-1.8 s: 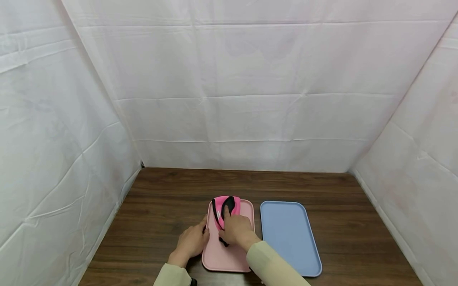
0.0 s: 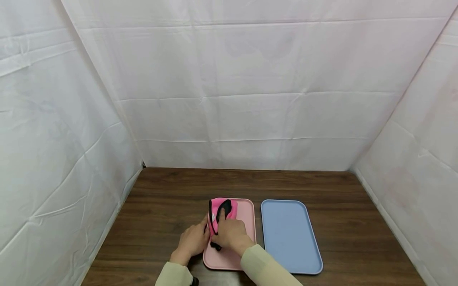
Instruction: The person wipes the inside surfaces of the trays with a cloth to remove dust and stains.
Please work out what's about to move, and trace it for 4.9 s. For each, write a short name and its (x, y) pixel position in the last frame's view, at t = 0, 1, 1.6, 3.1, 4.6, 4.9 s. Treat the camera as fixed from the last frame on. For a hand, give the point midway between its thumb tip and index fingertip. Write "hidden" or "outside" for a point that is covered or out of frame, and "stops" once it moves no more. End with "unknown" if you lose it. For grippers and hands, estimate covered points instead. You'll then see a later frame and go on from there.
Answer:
pink cloth with black trim: (223, 218) (222, 221) (222, 224) (222, 232) (226, 235) (228, 236)
right hand: (220, 221) (219, 225) (218, 228) (221, 237) (227, 241) (229, 240)

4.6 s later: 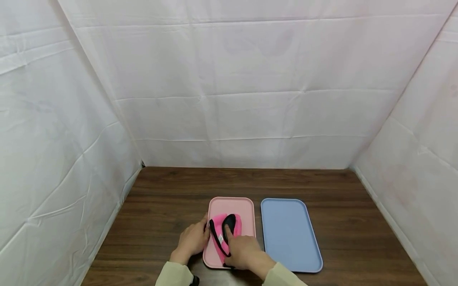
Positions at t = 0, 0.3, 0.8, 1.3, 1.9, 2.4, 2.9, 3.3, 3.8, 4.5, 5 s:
pink cloth with black trim: (226, 234) (228, 235) (233, 236) (237, 236) (239, 236) (240, 234) (240, 229) (240, 225) (241, 221) (242, 216) (241, 216)
right hand: (227, 240) (230, 239) (235, 239) (240, 239) (242, 239) (242, 235) (242, 231) (242, 228) (242, 224) (242, 218) (241, 217)

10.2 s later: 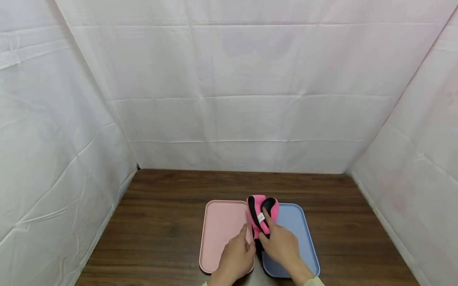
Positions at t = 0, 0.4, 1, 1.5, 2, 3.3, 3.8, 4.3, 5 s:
pink cloth with black trim: (263, 217) (277, 220) (282, 226) (283, 228) (282, 227) (290, 223) (290, 223) (289, 223) (282, 222)
left hand: (251, 229) (264, 237) (264, 246) (264, 248) (264, 246) stops
right hand: (263, 217) (277, 221) (281, 223) (285, 213) (282, 213) (291, 211) (289, 211) (287, 211) (281, 210)

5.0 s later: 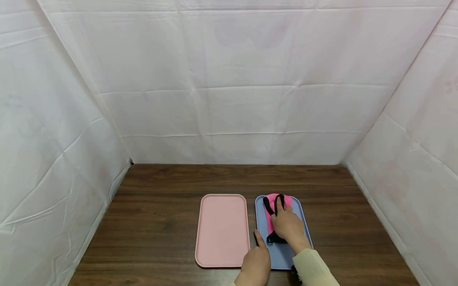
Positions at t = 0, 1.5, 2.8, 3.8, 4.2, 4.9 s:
pink cloth with black trim: (278, 215) (269, 218) (270, 232) (273, 235) (280, 237) (288, 237)
right hand: (277, 203) (267, 206) (268, 221) (273, 226) (280, 228) (288, 229)

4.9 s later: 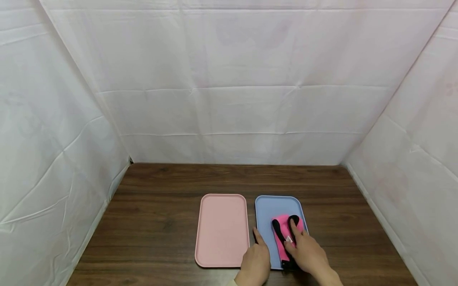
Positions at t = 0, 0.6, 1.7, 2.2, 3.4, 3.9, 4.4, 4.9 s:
pink cloth with black trim: (288, 238) (293, 239) (292, 237) (292, 234) (290, 223) (290, 220) (288, 217) (287, 216)
right hand: (288, 229) (297, 226) (295, 228) (294, 224) (292, 211) (292, 208) stops

